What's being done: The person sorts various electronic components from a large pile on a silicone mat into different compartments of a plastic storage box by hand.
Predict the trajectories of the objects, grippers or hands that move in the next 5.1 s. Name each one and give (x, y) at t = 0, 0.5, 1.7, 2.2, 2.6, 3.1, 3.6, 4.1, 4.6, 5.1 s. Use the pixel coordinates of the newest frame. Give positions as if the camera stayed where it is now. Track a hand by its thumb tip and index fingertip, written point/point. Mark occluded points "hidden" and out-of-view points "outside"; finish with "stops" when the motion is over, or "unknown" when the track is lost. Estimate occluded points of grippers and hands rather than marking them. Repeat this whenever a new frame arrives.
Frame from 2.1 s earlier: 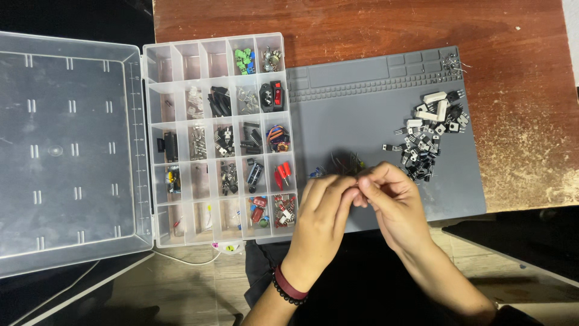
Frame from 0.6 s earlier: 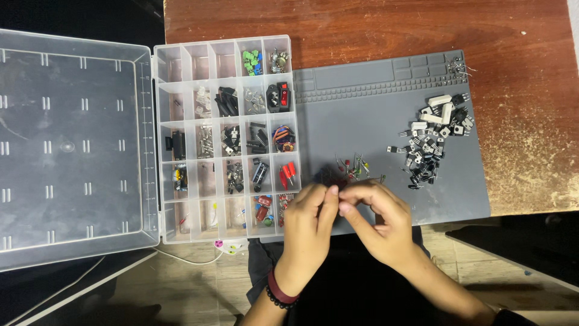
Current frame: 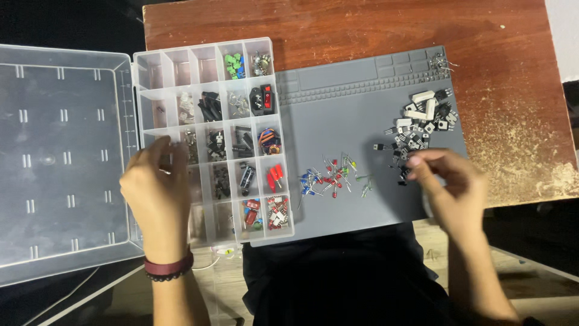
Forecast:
small dark component with wire leads: (243, 151) (160, 110) stops
small black capacitor: hidden hidden (407, 159) (376, 180) (352, 191) (343, 196) (335, 197) (199, 187) hidden hidden
left hand: (179, 147)/(173, 141) (217, 164)/(211, 161) (318, 199)/(316, 187) (346, 200)/(348, 175) (344, 201)/(346, 188) (335, 195)/(334, 202) (332, 206)/(333, 192) (208, 192)/(200, 190) (207, 183)/(197, 175) (282, 186)/(284, 172)
right hand: (412, 161)/(413, 159) (402, 180)/(412, 152) (411, 164)/(410, 160) (379, 187)/(384, 177) (355, 195)/(359, 188) (344, 203)/(340, 188) (338, 194)/(338, 209) (327, 205)/(329, 213) (360, 200)/(360, 194) (418, 119)/(419, 108)

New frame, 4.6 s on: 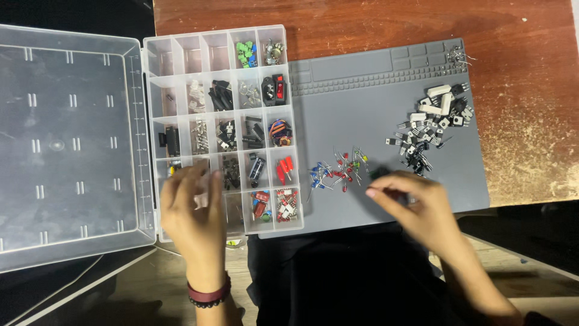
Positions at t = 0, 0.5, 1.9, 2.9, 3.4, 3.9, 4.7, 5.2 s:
long white ceramic resistor: (430, 110) (432, 109) (332, 172) (338, 173) (336, 167) (249, 89) hidden hidden
left hand: (216, 173)/(206, 164) (294, 177)/(296, 164) (336, 179)/(328, 162) (339, 176)/(342, 160) (336, 171)/(331, 153) (251, 96)/(251, 92) (206, 65)/(222, 80) (276, 136)/(276, 119)
right hand: (371, 194)/(371, 188) (432, 114)/(434, 102) (343, 173)/(337, 165) (351, 169)/(348, 175) (341, 174)/(337, 165) (350, 182)/(342, 179) (394, 147)/(393, 144) (421, 109)/(426, 85)

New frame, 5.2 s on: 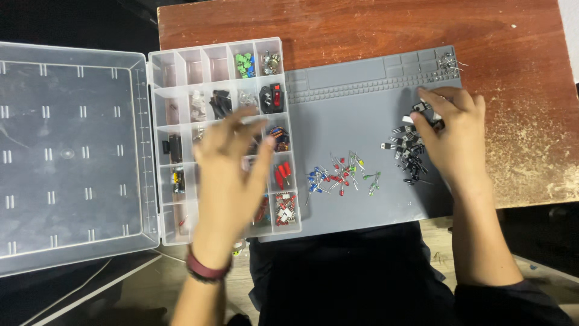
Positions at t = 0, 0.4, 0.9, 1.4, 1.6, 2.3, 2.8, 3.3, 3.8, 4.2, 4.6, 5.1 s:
short white ceramic resistor: (409, 120) (406, 120) (332, 158) (351, 156) (346, 163) (338, 164) (215, 71) (217, 74) (219, 77) stops
long white ceramic resistor: (431, 96) (431, 96) (431, 96) (431, 96) (431, 96) (431, 96) (431, 96) (431, 96) (431, 96) (432, 93) (352, 147) (343, 163)
left hand: (271, 142)/(271, 126) (311, 171)/(315, 158) (342, 162)/(337, 155) (337, 164)/(336, 142) (342, 168)/(343, 149) (338, 170)/(339, 152) (223, 72)/(218, 69) (217, 71)/(227, 82) (238, 77)/(229, 74) (300, 140)/(294, 126) (353, 166)/(349, 136) (351, 169)/(340, 158)
right hand: (414, 114)/(418, 91) (409, 123)/(409, 116) (338, 161)/(335, 154) (343, 161)/(347, 148) (350, 154)/(351, 160) (346, 154)/(337, 166) (364, 160)/(357, 156) (391, 157)/(386, 155) (446, 106)/(443, 87) (428, 97)/(429, 91) (353, 147)/(355, 134) (356, 156)/(354, 152)

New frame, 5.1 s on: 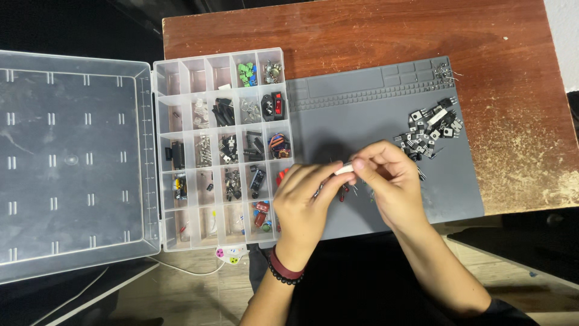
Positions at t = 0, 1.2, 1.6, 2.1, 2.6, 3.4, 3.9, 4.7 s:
long white ceramic resistor: (345, 168) (341, 166) (349, 168) (334, 165) (217, 75) (223, 78) (228, 80) (228, 80)
long white ceramic resistor: (437, 117) (437, 117) (437, 117) (437, 117) (437, 117) (440, 116) (366, 163) (348, 175)
left hand: (353, 174)/(342, 164) (340, 172)/(335, 154) (347, 178)/(344, 160) (336, 172)/(340, 158) (224, 84)/(225, 69) (230, 86)/(234, 75) (357, 179)/(349, 152) (341, 183)/(345, 166)
right hand: (357, 162)/(355, 158) (351, 168)/(352, 163) (360, 159)/(349, 172) (340, 172)/(336, 184) (393, 163)/(391, 172) (425, 124)/(447, 102) (356, 178)/(369, 155) (353, 177)/(354, 165)

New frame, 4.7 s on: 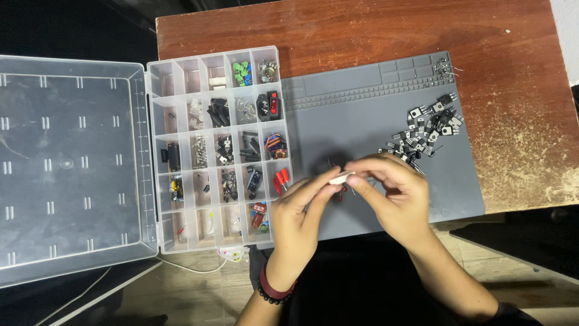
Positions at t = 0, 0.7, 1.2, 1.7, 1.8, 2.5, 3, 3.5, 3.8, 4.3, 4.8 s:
long white ceramic resistor: (341, 178) (341, 184) (343, 183) (344, 185) (342, 178) (347, 186) (308, 155) (203, 71) (214, 66) (214, 71) (214, 77)
left hand: (335, 186)/(339, 168) (346, 191)/(343, 171) (331, 183)/(330, 172) (355, 198)/(348, 171) (358, 201)/(346, 169) (352, 204)/(345, 172) (310, 163)/(311, 149) (210, 77)/(208, 64) (220, 71)/(220, 65) (217, 83)/(219, 80) (282, 154)/(282, 144)
right hand: (347, 178)/(348, 167) (338, 190)/(339, 181) (344, 185)/(344, 177) (343, 186)/(344, 186) (344, 188)/(345, 188) (344, 180)/(344, 171) (355, 171)/(355, 163) (384, 160)/(388, 145) (407, 156)/(410, 148) (378, 163)/(376, 160) (367, 162)/(364, 160)

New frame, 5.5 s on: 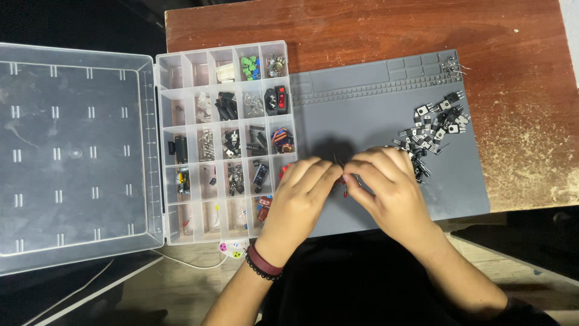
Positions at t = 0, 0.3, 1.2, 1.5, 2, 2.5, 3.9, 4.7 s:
yellow LED: (344, 172) (341, 180) (234, 192) (210, 217) (211, 221) (212, 227) stops
tiny component with thin wire leads: hidden hidden hidden hidden hidden (356, 165) (351, 168) (352, 179)
left hand: (334, 176)/(342, 169) (335, 182)/(339, 178) (224, 209)/(220, 202) (197, 228)/(196, 223) (216, 214)/(212, 206) (337, 189)/(338, 185) (345, 173)/(350, 164) (345, 182)/(350, 177)
right hand: (346, 173)/(345, 170) (346, 180)/(345, 179) (357, 176)/(360, 168) (370, 165)/(372, 158) (372, 166)/(371, 161) (361, 173)/(359, 166) (356, 170)/(352, 166) (356, 172)/(352, 169)

